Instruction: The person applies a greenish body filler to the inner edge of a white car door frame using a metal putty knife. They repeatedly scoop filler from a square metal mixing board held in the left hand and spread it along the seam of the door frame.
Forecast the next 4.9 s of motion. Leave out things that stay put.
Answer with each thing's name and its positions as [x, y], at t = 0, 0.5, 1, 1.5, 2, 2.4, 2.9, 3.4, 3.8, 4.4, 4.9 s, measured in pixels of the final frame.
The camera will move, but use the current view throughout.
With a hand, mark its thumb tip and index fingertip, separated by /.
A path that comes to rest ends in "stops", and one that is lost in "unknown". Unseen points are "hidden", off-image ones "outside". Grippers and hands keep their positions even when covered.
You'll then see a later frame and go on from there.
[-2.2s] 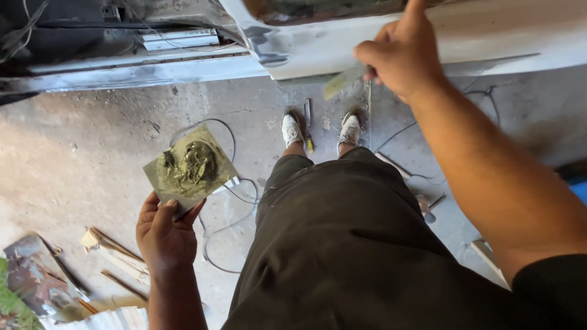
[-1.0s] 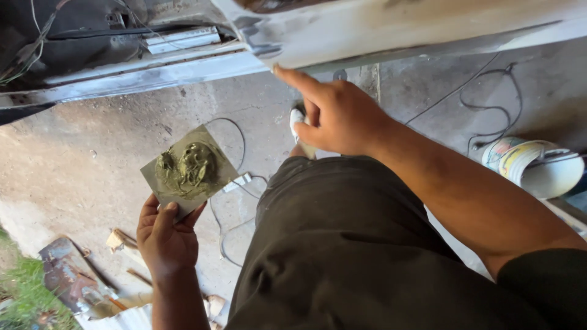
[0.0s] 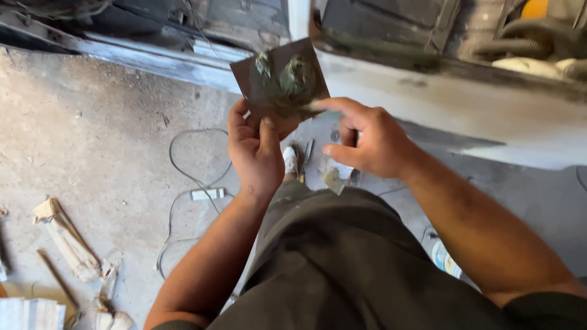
square metal mixing board with green filler: [280, 82] [268, 58] [272, 83] [300, 96] [316, 89] [308, 82] [305, 100] [253, 128] [242, 134] [239, 131] [231, 133]
flat metal putty knife: [338, 174] [303, 159] [325, 146] [345, 160] [354, 155] [359, 169] [386, 158] [408, 114] [447, 106] [508, 93] hidden
left hand: [263, 119]/[254, 99] [248, 94]/[239, 74] [247, 105]/[244, 91] [272, 110]/[279, 96] [286, 103]/[292, 84] [281, 104]/[281, 81] [280, 114]/[283, 98] [229, 140]/[231, 129] [220, 149]/[222, 135] [216, 147]/[217, 132] [207, 150]/[206, 136]
right hand: [330, 151]/[316, 105] [299, 134]/[287, 90] [330, 116]/[320, 75] [350, 127]/[335, 86] [352, 133]/[345, 82] [351, 155]/[346, 97] [394, 134]/[373, 89] [392, 92]/[384, 52] [427, 83]/[387, 55] [452, 90]/[422, 65] [416, 75]/[370, 53]

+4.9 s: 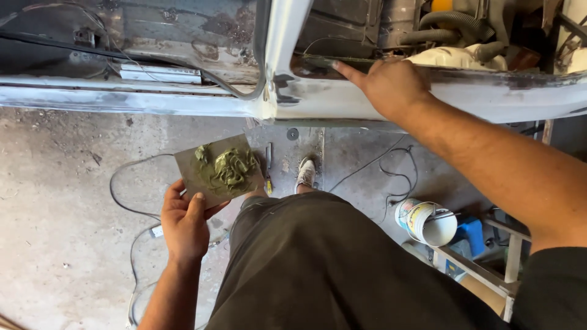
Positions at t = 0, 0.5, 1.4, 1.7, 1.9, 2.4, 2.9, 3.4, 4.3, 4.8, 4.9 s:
square metal mixing board with green filler: [218, 170] [223, 170] [187, 175] [182, 176] [183, 178] [201, 183] [214, 188] [232, 191] [247, 217] [223, 201] [211, 200]
flat metal putty knife: hidden hidden [302, 115] [264, 136] [268, 142] hidden hidden hidden [396, 161] [349, 126] [337, 122]
left hand: [199, 195]/[191, 179] [205, 195]/[198, 177] [166, 203]/[160, 186] [161, 206]/[154, 189] [163, 208]/[156, 191] [182, 215]/[174, 199] [196, 220]/[185, 205] [216, 221]/[208, 206] [238, 252]/[220, 237] [206, 231]/[195, 217] [193, 231]/[179, 215]
right hand: [384, 81]/[338, 64] [449, 104]/[412, 71] [313, 97]/[367, 64] [272, 121]/[310, 58] [276, 127]/[297, 62] [323, 132]/[313, 79] [353, 104]/[324, 65] [447, 106]/[408, 71] [391, 144]/[407, 98] [354, 103]/[376, 119] [343, 101]/[365, 114]

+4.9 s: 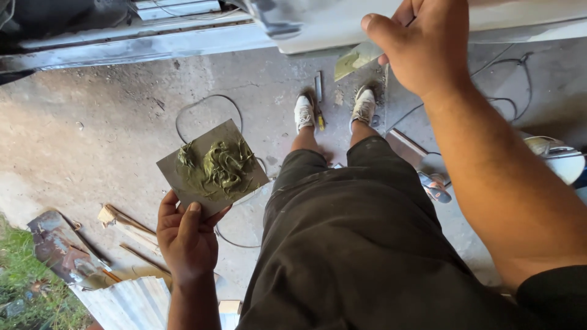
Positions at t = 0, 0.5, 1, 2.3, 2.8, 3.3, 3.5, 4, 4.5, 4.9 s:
square metal mixing board with green filler: [213, 170] [182, 172] [194, 163] [222, 161] [223, 156] [226, 152] [222, 148] [207, 155] [192, 156] [191, 159]
flat metal putty knife: [359, 58] [256, 86] [294, 142] hidden hidden hidden [439, 70] [347, 48] [271, 74] [261, 113]
left hand: [193, 206]/[182, 187] [161, 206]/[153, 188] [171, 196]/[163, 176] [200, 193]/[192, 175] [201, 190]/[193, 169] [203, 185]/[196, 163] [200, 183]/[193, 162] [186, 187]/[179, 167] [174, 189]/[167, 169] [172, 193]/[164, 174]
right hand: [368, 20]/[404, 39] [255, 59]/[270, 11] [286, 133]/[284, 54] [510, 29]/outside unknown

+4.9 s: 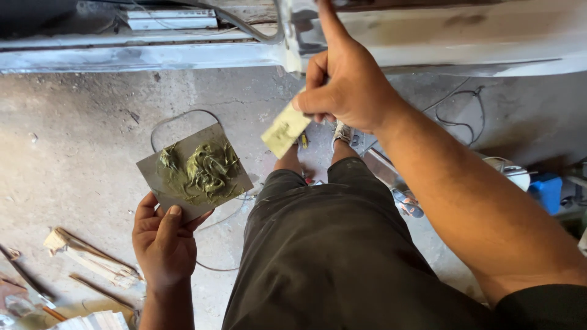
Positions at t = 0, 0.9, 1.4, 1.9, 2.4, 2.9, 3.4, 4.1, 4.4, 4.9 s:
square metal mixing board with green filler: [194, 173] [228, 158] [304, 100] [309, 75] [339, 91] [353, 94] [326, 116] [311, 135] [309, 137] [302, 142]
flat metal putty knife: [288, 126] [357, 166] [397, 189] [379, 199] [531, 191] outside [579, 83] [511, 52] [536, 58] [495, 80]
left hand: [174, 210]/[163, 190] [207, 194]/[197, 172] [273, 142]/[262, 114] [285, 119]/[271, 91] [307, 117]/[307, 91] [320, 118]/[325, 90] [299, 136]/[301, 113] [285, 156]/[285, 134] [283, 156]/[281, 137] [277, 161]/[276, 143]
right hand: [301, 103]/outside [512, 55]/[529, 23] [381, 164]/[358, 103] [359, 174]/[331, 117] [494, 160]/[513, 128] outside [571, 47]/outside [495, 15]/outside [529, 25]/outside [507, 42]/outside

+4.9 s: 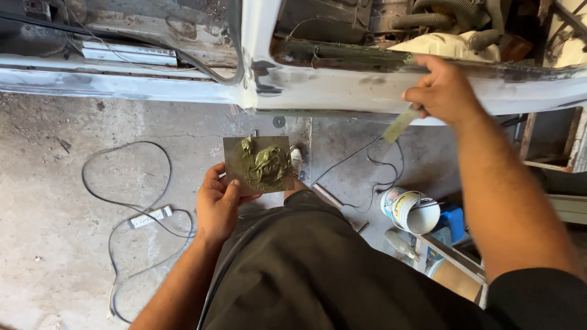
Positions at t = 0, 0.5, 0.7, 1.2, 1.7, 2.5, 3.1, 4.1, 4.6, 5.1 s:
square metal mixing board with green filler: [259, 165] [240, 163] [234, 163] [227, 166] [230, 166] [224, 171] [224, 173] [229, 175] [233, 173] [207, 180]
flat metal putty knife: [402, 123] [336, 124] [311, 126] [259, 140] [364, 133] [329, 117] hidden [467, 83] [403, 142] [307, 142]
left hand: [236, 181]/[235, 165] [215, 182]/[214, 163] [210, 182]/[209, 165] [204, 184]/[204, 168] [205, 186]/[205, 169] [200, 192]/[199, 174] [199, 195]/[199, 176] [204, 196]/[203, 179] [208, 193]/[203, 176] [183, 203]/[179, 186]
right hand: [405, 97]/[414, 59] [348, 103]/[387, 58] [321, 105]/[361, 54] [264, 114]/[287, 47] [355, 107]/[345, 57] [343, 97]/[358, 54] [380, 79]/[328, 51] [434, 86]/[370, 62] [407, 115]/[427, 60] [308, 120]/[350, 52]

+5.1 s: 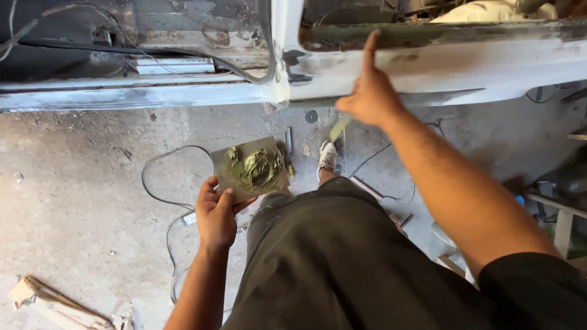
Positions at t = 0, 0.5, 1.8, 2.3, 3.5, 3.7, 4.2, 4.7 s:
square metal mixing board with green filler: [249, 170] [240, 173] [253, 167] [253, 165] [222, 170] [228, 169] [247, 169] [266, 171]
flat metal putty knife: [341, 126] [317, 130] [419, 44] hidden [284, 131] [309, 154] [371, 163] [379, 166]
left hand: [230, 191]/[225, 177] [221, 194]/[217, 178] [234, 190]/[226, 176] [233, 186]/[229, 171] [202, 195]/[197, 180] [208, 194]/[202, 178] [228, 192]/[221, 175] [247, 195]/[241, 178]
right hand: [341, 104]/[379, 30] [309, 110]/[306, 40] [380, 57]/[322, 37] [502, 68]/[452, 40] [292, 111]/[303, 37] [317, 131]/[311, 76] [370, 147]/[365, 111] [375, 158]/[383, 110]

